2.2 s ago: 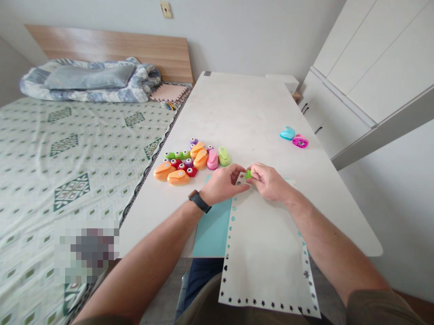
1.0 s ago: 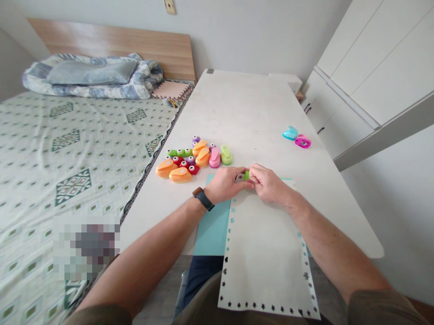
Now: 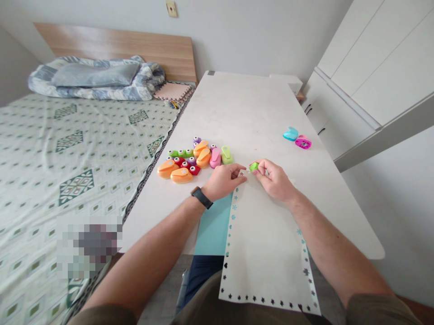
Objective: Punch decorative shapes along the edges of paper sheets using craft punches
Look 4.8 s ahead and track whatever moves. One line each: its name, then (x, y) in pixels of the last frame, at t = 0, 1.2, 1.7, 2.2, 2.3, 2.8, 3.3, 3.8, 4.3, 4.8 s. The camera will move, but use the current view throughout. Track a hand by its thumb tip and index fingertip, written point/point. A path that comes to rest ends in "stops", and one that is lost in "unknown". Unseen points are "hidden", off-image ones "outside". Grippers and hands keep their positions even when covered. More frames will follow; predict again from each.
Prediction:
small green frog-eye craft punch: (254, 167) (267, 161) (257, 164) (265, 157) (264, 161) (264, 161) (273, 156) (257, 155) (239, 156) (240, 156)
left hand: (248, 178)/(247, 171) (247, 182)/(245, 184) (249, 189)/(245, 195) (248, 187)/(242, 192) (248, 186)/(242, 192) (248, 186)/(239, 191) (248, 185)/(238, 190) stops
right hand: (255, 172)/(264, 176) (270, 156)/(274, 157) (262, 159)/(262, 159) (269, 153)/(270, 153) (267, 155)/(268, 156) (266, 153)/(268, 155) (273, 151)/(272, 151) (254, 158)/(255, 153) (239, 153)/(243, 146) (299, 139)/(303, 140)

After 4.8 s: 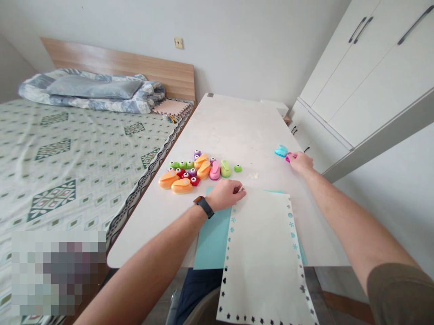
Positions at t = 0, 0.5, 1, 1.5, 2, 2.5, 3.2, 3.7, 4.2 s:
pink and magenta craft punch: (290, 158) (287, 153) (270, 170) (282, 173) (273, 178) (266, 179) (261, 185) stops
white paper sheet with punched edges: (262, 253) (265, 250) (266, 246) stops
right hand: (289, 155)/(293, 157) (282, 156)/(295, 147) (268, 175)/(271, 168) (273, 170)/(272, 167) (274, 166)/(270, 177) (268, 170)/(262, 176) (260, 174)/(259, 185) (260, 174)/(256, 184) (260, 174)/(259, 186)

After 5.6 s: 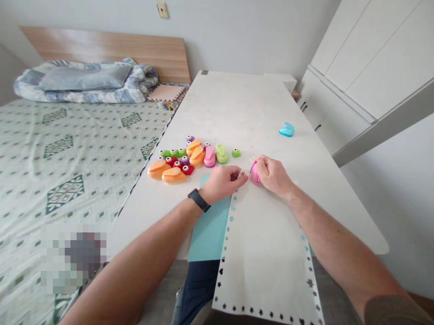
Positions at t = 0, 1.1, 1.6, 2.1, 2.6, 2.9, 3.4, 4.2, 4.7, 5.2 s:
pink and magenta craft punch: (255, 172) (267, 163) (271, 157) (271, 152) (271, 155) (274, 156) (276, 155) (277, 156) (269, 165) (266, 160)
left hand: (247, 177)/(235, 184) (247, 177)/(237, 184) (245, 176)/(237, 183) (245, 178)/(237, 184) (244, 178)/(236, 184) (245, 178)/(236, 184) (244, 178)/(236, 184) (247, 187)/(245, 189) (250, 202)/(253, 202) (249, 199)/(251, 200)
right hand: (258, 159)/(254, 169) (274, 149)/(267, 161) (281, 143)/(272, 156) (277, 142)/(274, 148) (282, 139)/(272, 151) (286, 140)/(277, 152) (283, 141)/(279, 153) (282, 143)/(276, 151) (275, 144)/(266, 156) (278, 141)/(266, 153)

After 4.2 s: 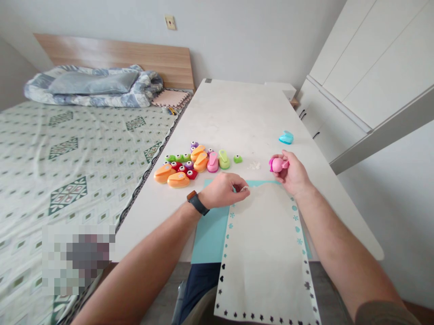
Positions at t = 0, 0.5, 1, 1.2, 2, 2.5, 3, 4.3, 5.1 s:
pink and magenta craft punch: (277, 164) (270, 173) (267, 168) (273, 164) (275, 165) (268, 162) (241, 156) (232, 152) (232, 152)
turquoise craft punch: (285, 137) (285, 137) (285, 137) (285, 137) (285, 137) (285, 137) (285, 137) (283, 134) (266, 165)
left hand: (249, 192)/(247, 195) (251, 206)/(254, 207) (250, 204)/(253, 205) (251, 202)/(250, 203) (249, 193)/(240, 198) (249, 193)/(240, 198) (247, 193)/(239, 197) (245, 185)/(237, 189) (244, 179)/(238, 185)
right hand: (282, 152)/(276, 159) (275, 153)/(267, 164) (278, 150)/(267, 160) (285, 147)/(275, 157) (277, 154)/(278, 164) (272, 156)/(273, 158) (237, 149)/(241, 153) (282, 137)/(286, 138) (269, 154)/(267, 158)

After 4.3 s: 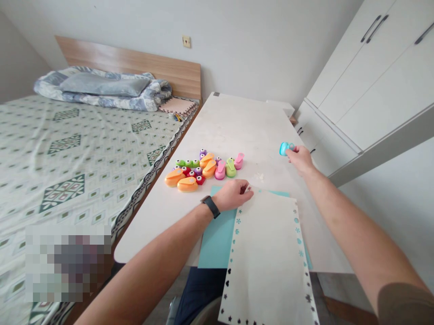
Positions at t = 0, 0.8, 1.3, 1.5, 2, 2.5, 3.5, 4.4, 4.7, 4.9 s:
turquoise craft punch: (286, 149) (274, 175) (270, 181) (270, 184) (269, 186) (268, 187) (268, 188) (281, 174) (278, 171) (277, 171)
right hand: (285, 151)/(289, 152) (275, 166)/(273, 170) (269, 172)/(268, 176) (267, 175)/(267, 181) (268, 173)/(267, 184) (268, 173)/(266, 183) (270, 174)/(265, 183) (285, 163)/(282, 168) (277, 168)/(278, 165) (277, 168)/(277, 165)

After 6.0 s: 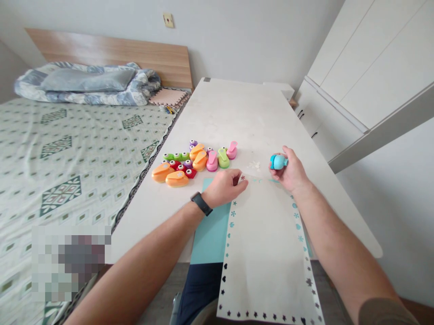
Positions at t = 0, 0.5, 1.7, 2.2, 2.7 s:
turquoise craft punch: (278, 162) (286, 161) (284, 160) (268, 170) hidden
white paper sheet with punched edges: (266, 245) (266, 245) (266, 253) (269, 253) (269, 254)
left hand: (246, 181)/(240, 187) (246, 182)/(239, 187) (248, 191)/(244, 194) stops
right hand: (283, 147)/(276, 156) (282, 150)/(278, 158) (289, 146)/(281, 153) (271, 153)/(266, 165) unknown

